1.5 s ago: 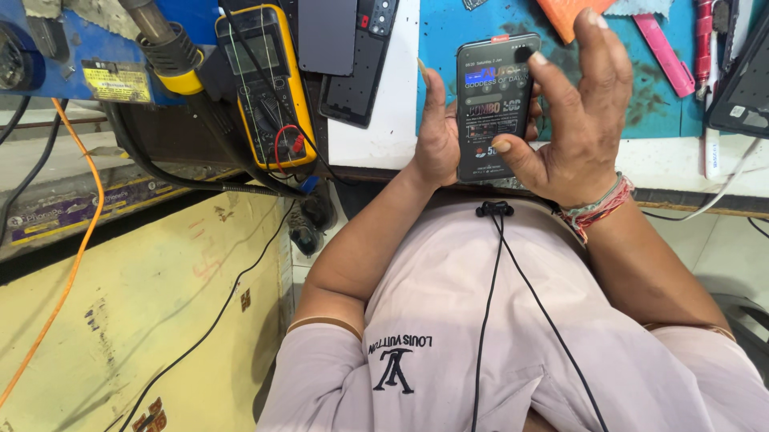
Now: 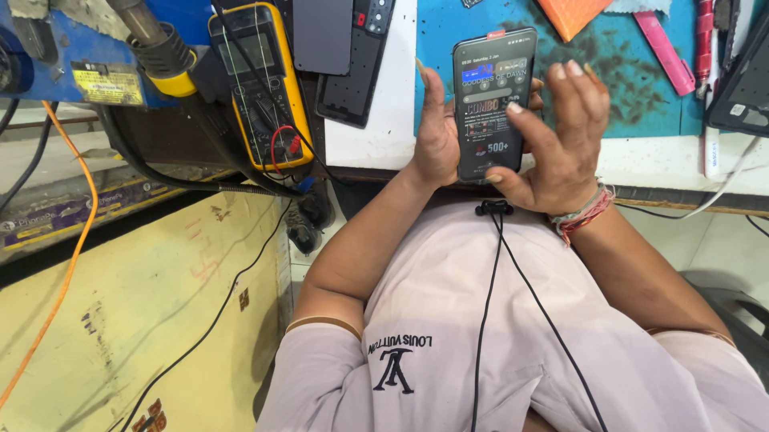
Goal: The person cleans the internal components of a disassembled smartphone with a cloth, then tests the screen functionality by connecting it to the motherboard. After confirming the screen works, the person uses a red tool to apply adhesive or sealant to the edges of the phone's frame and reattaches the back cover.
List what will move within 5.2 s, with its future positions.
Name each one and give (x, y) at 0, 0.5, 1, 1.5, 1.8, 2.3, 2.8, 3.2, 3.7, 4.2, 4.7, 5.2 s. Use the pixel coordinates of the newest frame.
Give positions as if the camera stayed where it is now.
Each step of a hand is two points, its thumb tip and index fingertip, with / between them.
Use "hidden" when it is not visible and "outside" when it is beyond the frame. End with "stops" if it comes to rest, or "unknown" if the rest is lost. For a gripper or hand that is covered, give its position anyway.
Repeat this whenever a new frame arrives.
left hand: (419, 77)/(520, 69) (414, 71)/(522, 80) (424, 77)/(519, 87) (421, 77)/(523, 87) (414, 72)/(519, 77) (410, 70)/(490, 31) (409, 75)/(485, 37) (412, 70)/(519, 80) (415, 73)/(516, 68) (410, 72)/(512, 50) (412, 73)/(520, 66) (416, 70)/(515, 67)
right hand: (488, 172)/(516, 105) (494, 191)/(505, 149) (477, 188)/(498, 106) (493, 182)/(508, 132) (509, 180)/(517, 138) (480, 205)/(489, 163) (493, 203)/(504, 157) (495, 201)/(506, 157) (489, 148)/(503, 98) (501, 156)/(550, 87) (503, 141)/(541, 73) (506, 138)/(527, 91)

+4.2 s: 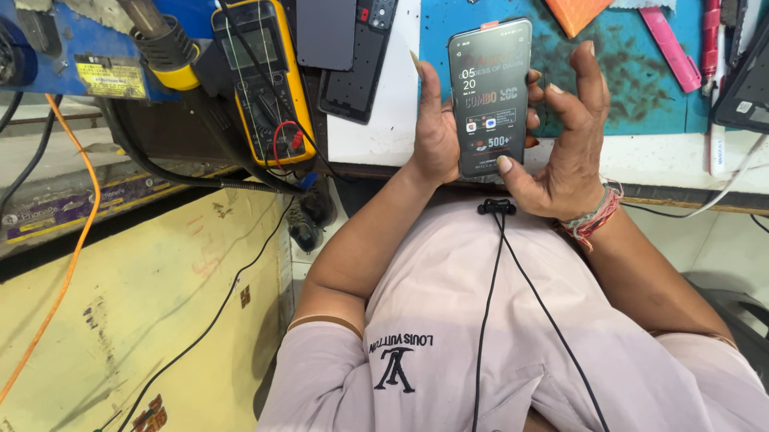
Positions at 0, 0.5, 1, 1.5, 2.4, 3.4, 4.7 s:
black smartphone with open back: (491, 101) (493, 102) (496, 101) (497, 104) (497, 104) (494, 102) (464, 119)
left hand: (413, 70)/(516, 48) (415, 71)/(524, 64) (419, 68)/(519, 65) (420, 71)/(526, 76) (421, 74)/(503, 41) (419, 70)/(523, 75) (479, 125)/(496, 91)
right hand: (504, 155)/(554, 85) (506, 140)/(546, 71) (510, 137)/(531, 89) (493, 129)/(550, 28) (500, 165)/(520, 116) (505, 188)/(520, 127) (510, 154)/(517, 130)

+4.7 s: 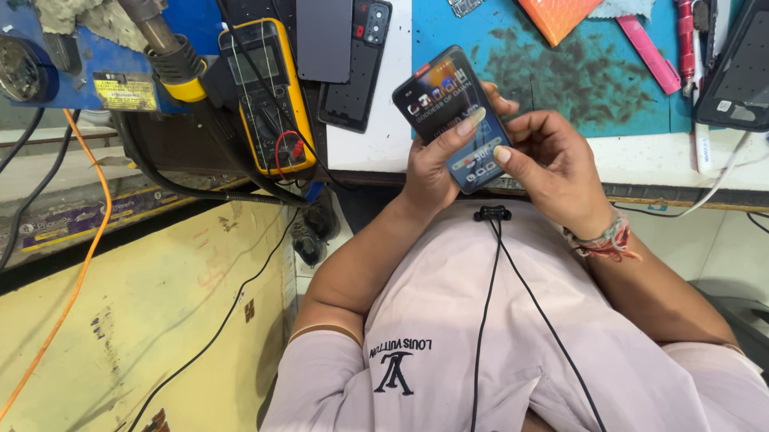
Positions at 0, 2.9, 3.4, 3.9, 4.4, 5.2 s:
black smartphone with open back: (457, 120) (500, 94) (499, 97) (496, 98) stops
small black speaker module: hidden hidden (572, 96) (554, 93) (549, 95) (546, 95)
left hand: (470, 124)/(485, 92) (521, 134)/(518, 112) (531, 145)/(531, 114) (529, 145)/(531, 117) (526, 137)/(548, 108) (525, 135)/(547, 104)
right hand: (502, 153)/(508, 130) outside (582, 91)/(596, 64) (555, 86)/(564, 65) (559, 83)/(564, 65) (562, 80)/(559, 63)

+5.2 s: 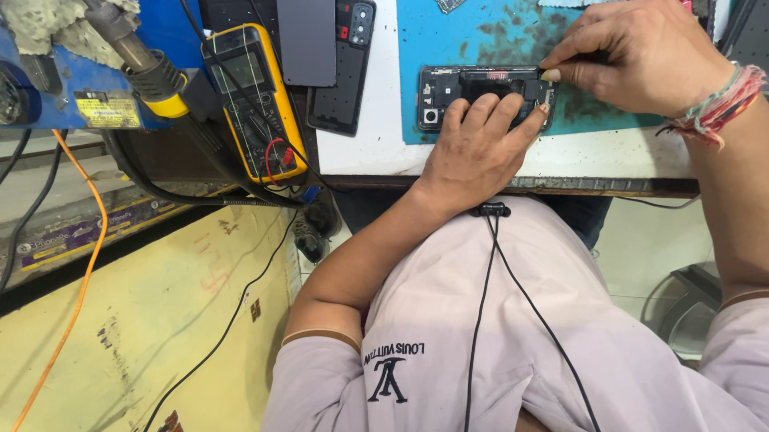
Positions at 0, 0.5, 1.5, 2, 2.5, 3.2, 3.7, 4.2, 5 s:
right hand: (559, 78)/(555, 60) (561, 76)/(566, 62) (561, 72)/(562, 61) (560, 80)/(548, 61) (548, 77)/(533, 64) (570, 108)/(559, 86) (558, 127)/(547, 92) (547, 91)/(549, 77) (546, 88)/(554, 69)

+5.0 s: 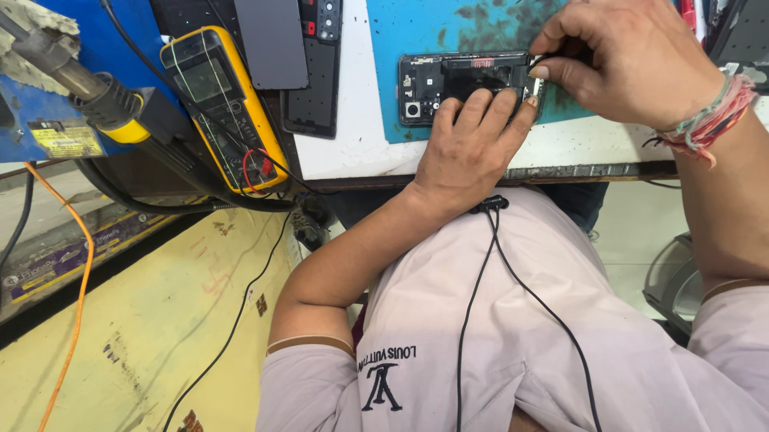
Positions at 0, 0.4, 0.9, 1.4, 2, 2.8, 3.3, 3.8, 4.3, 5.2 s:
black smartphone with open back: (470, 90) (472, 91) (468, 94) (466, 90) (459, 94) (462, 98) (467, 101) (488, 81) stops
small black speaker module: (530, 82) (535, 83) (532, 82) (527, 77) (547, 82) stops
smartphone in brownish case: hidden hidden hidden hidden hidden hidden (582, 268) (640, 289) (661, 108) (607, 61)
left hand: (508, 131)/(529, 97) (509, 134)/(532, 99) (509, 133)/(522, 109) (508, 133)/(526, 100) (523, 134)/(530, 99) (520, 143)/(520, 114) (523, 145)/(520, 115) (464, 332)/(495, 331) (446, 232)/(456, 219) (486, 227)/(498, 212)
right hand: (542, 72)/(550, 50) (551, 62)/(545, 50) (551, 63)/(540, 46) (559, 92)/(534, 60) (579, 231)/(581, 225) (553, 236)/(569, 220) (586, 296)/(596, 272) (645, 303)/(642, 267) (738, 139)/(630, 100) (714, 60)/(582, 38)

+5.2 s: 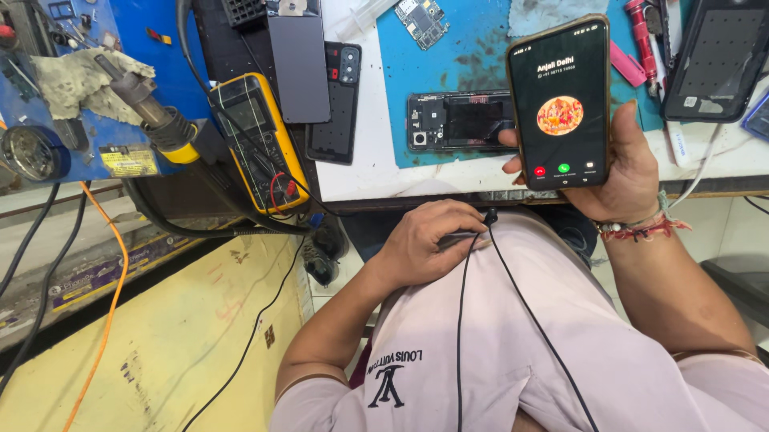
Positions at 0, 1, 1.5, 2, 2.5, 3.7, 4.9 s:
smartphone in brownish case: (560, 106) (478, 10) hidden hidden hidden hidden hidden
red precision screwdriver: (643, 43) (643, 43) (643, 43) (643, 43) (643, 43) (634, 37) (453, 61)
left hand: (471, 245)/(480, 231) (465, 180)/(462, 178) (463, 177)/(460, 176) (463, 172)/(461, 169) (481, 156)/(479, 140) (492, 150)/(461, 96) (453, 133)/(435, 120)
right hand: (637, 105)/(541, 88) outside unknown

